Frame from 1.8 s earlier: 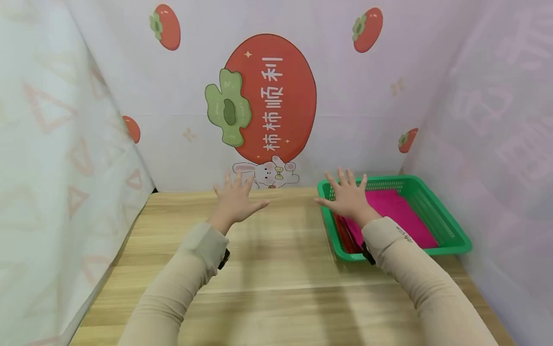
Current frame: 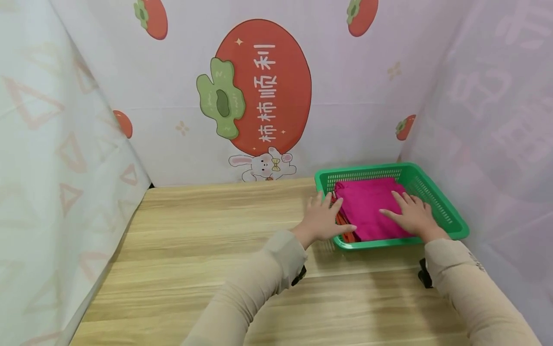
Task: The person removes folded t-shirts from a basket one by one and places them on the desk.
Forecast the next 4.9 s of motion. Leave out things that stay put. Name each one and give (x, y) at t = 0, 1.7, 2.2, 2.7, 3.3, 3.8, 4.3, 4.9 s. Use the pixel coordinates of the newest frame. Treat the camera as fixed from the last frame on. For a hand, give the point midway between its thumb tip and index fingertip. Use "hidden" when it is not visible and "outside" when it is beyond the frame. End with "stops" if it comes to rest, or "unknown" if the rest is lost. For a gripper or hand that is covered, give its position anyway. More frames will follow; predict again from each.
plain folded magenta t-shirt: (376, 208) (368, 202) (369, 203) (370, 203) (371, 201) (372, 201) (373, 197) (366, 194)
left hand: (350, 213) (369, 227) (370, 226) (369, 220) (365, 212) (364, 213) (361, 207) (353, 201)

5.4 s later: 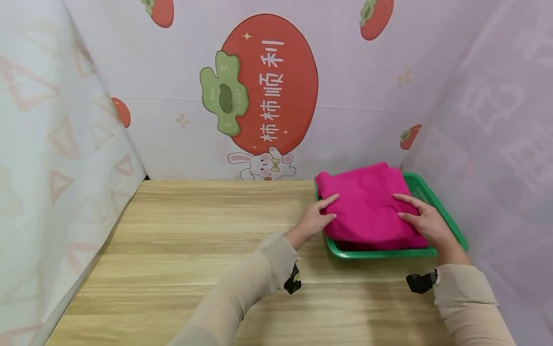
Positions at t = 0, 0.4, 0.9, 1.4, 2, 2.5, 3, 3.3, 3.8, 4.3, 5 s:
plain folded magenta t-shirt: (366, 203) (358, 197) (331, 193) (300, 191) (265, 192) (259, 194) (260, 206) (263, 213) (264, 217) stops
left hand: (340, 205) (330, 198) (303, 194) (272, 191) (241, 189) (236, 190) (240, 202) (242, 212) (242, 219) (240, 221) (229, 214)
right hand: (398, 202) (392, 195) (364, 191) (331, 190) (295, 190) (285, 194) (286, 208) (288, 215) (292, 225) (292, 225) (288, 214)

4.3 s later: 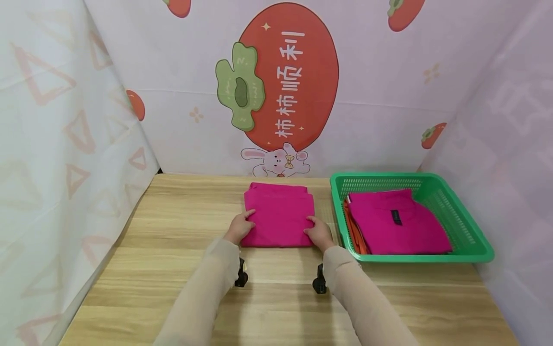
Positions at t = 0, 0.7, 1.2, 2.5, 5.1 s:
left hand: (254, 219) (244, 212) (279, 216) (372, 245) (385, 235)
right hand: (306, 224) (304, 213) (324, 218) (424, 223) (433, 229)

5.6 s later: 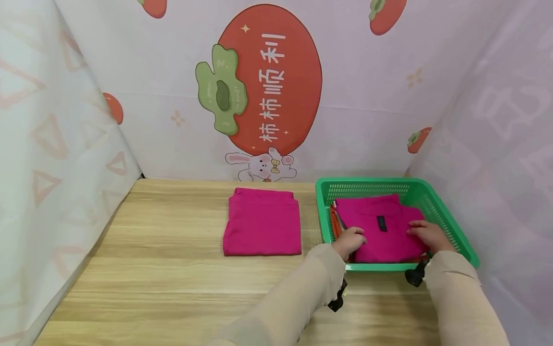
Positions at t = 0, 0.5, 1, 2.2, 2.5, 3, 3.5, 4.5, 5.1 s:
folded magenta t-shirt with black label: (384, 229) (384, 228) (384, 218) (330, 217) (308, 223) (269, 230) (234, 232) (187, 222) (182, 222)
left hand: (369, 238) (365, 235) (361, 224) (299, 225) (277, 235) (236, 240) (199, 238) (150, 217) (147, 218)
right hand: (411, 229) (413, 225) (418, 216) (365, 216) (342, 224) (300, 231) (262, 234) (214, 228) (208, 232)

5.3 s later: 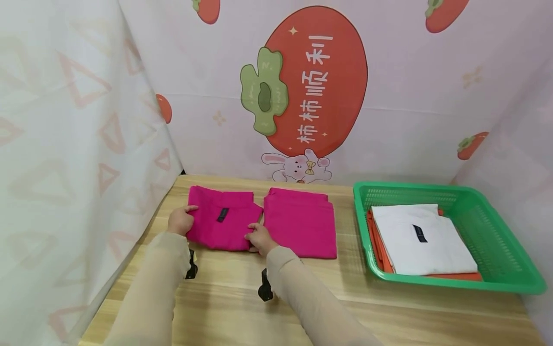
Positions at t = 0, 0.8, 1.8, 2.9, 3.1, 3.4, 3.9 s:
left hand: (189, 213) (185, 221) (221, 199) (301, 217) (315, 223) (336, 231) (368, 241)
right hand: (244, 232) (245, 236) (276, 212) (365, 227) (393, 235) (421, 244) (440, 245)

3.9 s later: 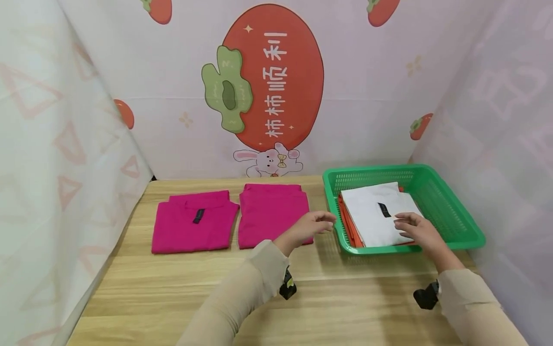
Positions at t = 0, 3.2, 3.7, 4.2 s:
left hand: (335, 222) (376, 230) (375, 223) (369, 223)
right hand: (399, 218) (415, 218) (417, 217) (416, 212)

